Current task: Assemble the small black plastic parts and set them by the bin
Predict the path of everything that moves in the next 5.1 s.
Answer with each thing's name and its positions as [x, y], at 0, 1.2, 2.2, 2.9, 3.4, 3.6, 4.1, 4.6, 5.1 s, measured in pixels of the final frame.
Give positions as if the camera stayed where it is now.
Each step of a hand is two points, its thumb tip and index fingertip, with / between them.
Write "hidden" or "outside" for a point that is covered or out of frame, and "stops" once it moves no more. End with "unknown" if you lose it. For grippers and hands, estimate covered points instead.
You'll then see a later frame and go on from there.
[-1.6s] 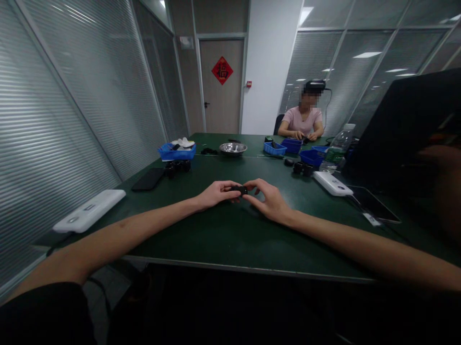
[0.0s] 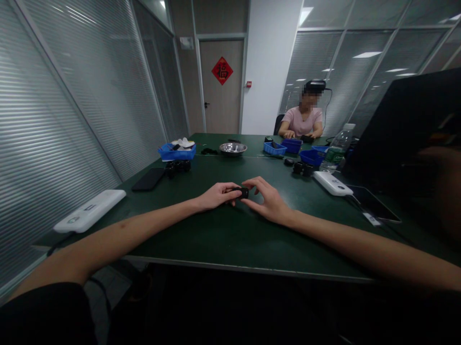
right hand: [244, 200]/[242, 187] [246, 200]/[242, 191] [247, 196]/[245, 187] [248, 198]/[243, 189] [248, 198]/[243, 191] [249, 199]/[244, 191] [249, 196]/[258, 194] [249, 197]/[260, 199] [247, 198]/[251, 193]

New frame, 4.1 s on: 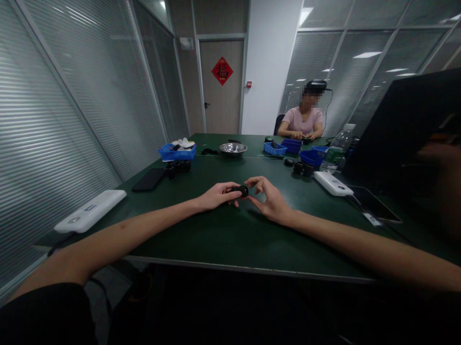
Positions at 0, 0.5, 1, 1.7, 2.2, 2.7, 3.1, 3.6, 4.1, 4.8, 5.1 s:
right hand: [249, 197]/[258, 194] [249, 198]/[260, 199] [248, 198]/[252, 193] [248, 198]/[252, 194] [248, 200]/[245, 187] stops

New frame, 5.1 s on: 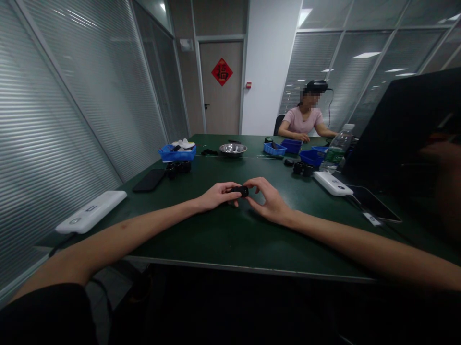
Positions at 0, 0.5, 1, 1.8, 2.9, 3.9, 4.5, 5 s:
left hand: [242, 195]/[245, 191] [243, 195]/[245, 190] [241, 188]/[244, 194] [242, 195]/[243, 188] [242, 198]/[245, 191] [239, 184]/[239, 185] [237, 188]/[236, 182] [238, 196]/[234, 188]

